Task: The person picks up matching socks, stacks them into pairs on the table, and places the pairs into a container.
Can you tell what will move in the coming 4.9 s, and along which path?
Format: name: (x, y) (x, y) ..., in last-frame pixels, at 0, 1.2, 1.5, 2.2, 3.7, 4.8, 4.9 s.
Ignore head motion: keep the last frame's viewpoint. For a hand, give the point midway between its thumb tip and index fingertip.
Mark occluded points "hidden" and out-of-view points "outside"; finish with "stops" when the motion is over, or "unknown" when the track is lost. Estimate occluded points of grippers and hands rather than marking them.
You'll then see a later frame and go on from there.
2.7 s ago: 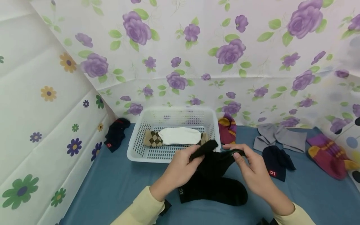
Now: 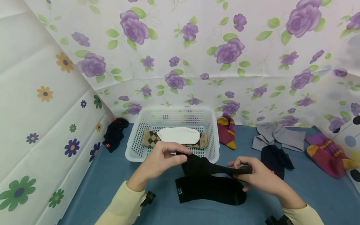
black ankle sock: (208, 167) (211, 178) (209, 184) stops
left hand: (185, 154) (185, 178) (185, 182) (182, 181) (184, 185) stops
right hand: (232, 171) (233, 176) (229, 184) (227, 186) (229, 189) (232, 187) (232, 187)

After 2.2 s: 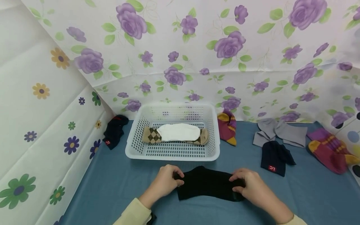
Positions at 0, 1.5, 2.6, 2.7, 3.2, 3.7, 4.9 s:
black ankle sock: (208, 182) (209, 182) (210, 183) (210, 182) (211, 177) (211, 176) (182, 127)
left hand: (183, 178) (184, 182) (182, 181) (182, 181) (183, 174) (182, 170) (156, 124)
right hand: (228, 183) (229, 186) (232, 184) (233, 183) (234, 175) (238, 183) (207, 133)

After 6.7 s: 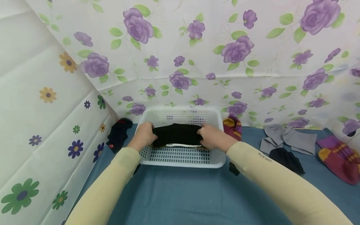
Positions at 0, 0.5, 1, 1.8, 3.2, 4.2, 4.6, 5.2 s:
maroon sock with purple and yellow stripes: (232, 128) (232, 128) (232, 128) (232, 128) (232, 129) (238, 151) (245, 163) (226, 169)
left hand: (154, 131) (159, 136) (161, 137) (174, 133) (193, 184) (197, 184) (213, 179) (219, 168)
right hand: (196, 137) (199, 141) (198, 140) (224, 127) (224, 141) (237, 146) (242, 147) (220, 166)

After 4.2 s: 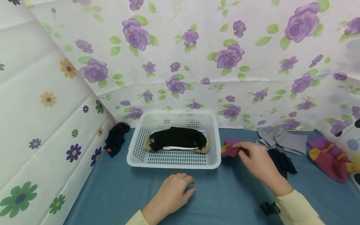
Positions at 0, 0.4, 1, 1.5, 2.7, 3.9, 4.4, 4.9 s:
maroon sock with purple and yellow stripes: (231, 149) (231, 156) (215, 162) (220, 163) (217, 171) (213, 187) (215, 191) (212, 192)
left hand: (194, 185) (209, 179) (214, 167) (214, 171) (202, 176) (182, 190) (175, 187) (175, 183)
right hand: (232, 147) (235, 146) (215, 165) (214, 150) (229, 154) (237, 190) (240, 193) (235, 192)

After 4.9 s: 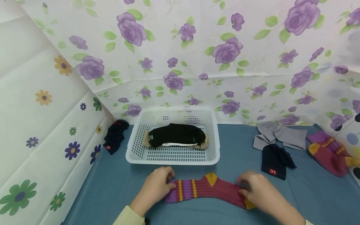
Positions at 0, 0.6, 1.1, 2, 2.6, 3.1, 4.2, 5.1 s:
maroon sock with purple and yellow stripes: (331, 154) (331, 154) (331, 154) (323, 148) (322, 158) (294, 136) (205, 164) (196, 169)
left hand: (174, 179) (177, 188) (177, 189) (177, 189) (177, 189) (177, 189) (200, 153) (194, 149)
right hand: (234, 187) (240, 190) (260, 161) (319, 151) (321, 159) (291, 138) (207, 157) (202, 165)

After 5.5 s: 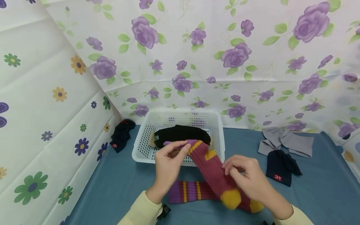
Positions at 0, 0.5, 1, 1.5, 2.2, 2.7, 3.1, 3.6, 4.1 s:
maroon sock with purple and yellow stripes: (209, 165) (200, 158) (211, 163) (204, 166) (207, 170) (212, 164) (214, 166) (217, 176) (217, 187)
left hand: (187, 145) (195, 149) (198, 152) (207, 158) (199, 173) (193, 171) (188, 167) (182, 174) (182, 183)
right hand: (223, 168) (205, 166) (208, 163) (205, 168) (206, 170) (223, 156) (228, 161) (232, 173) (228, 181)

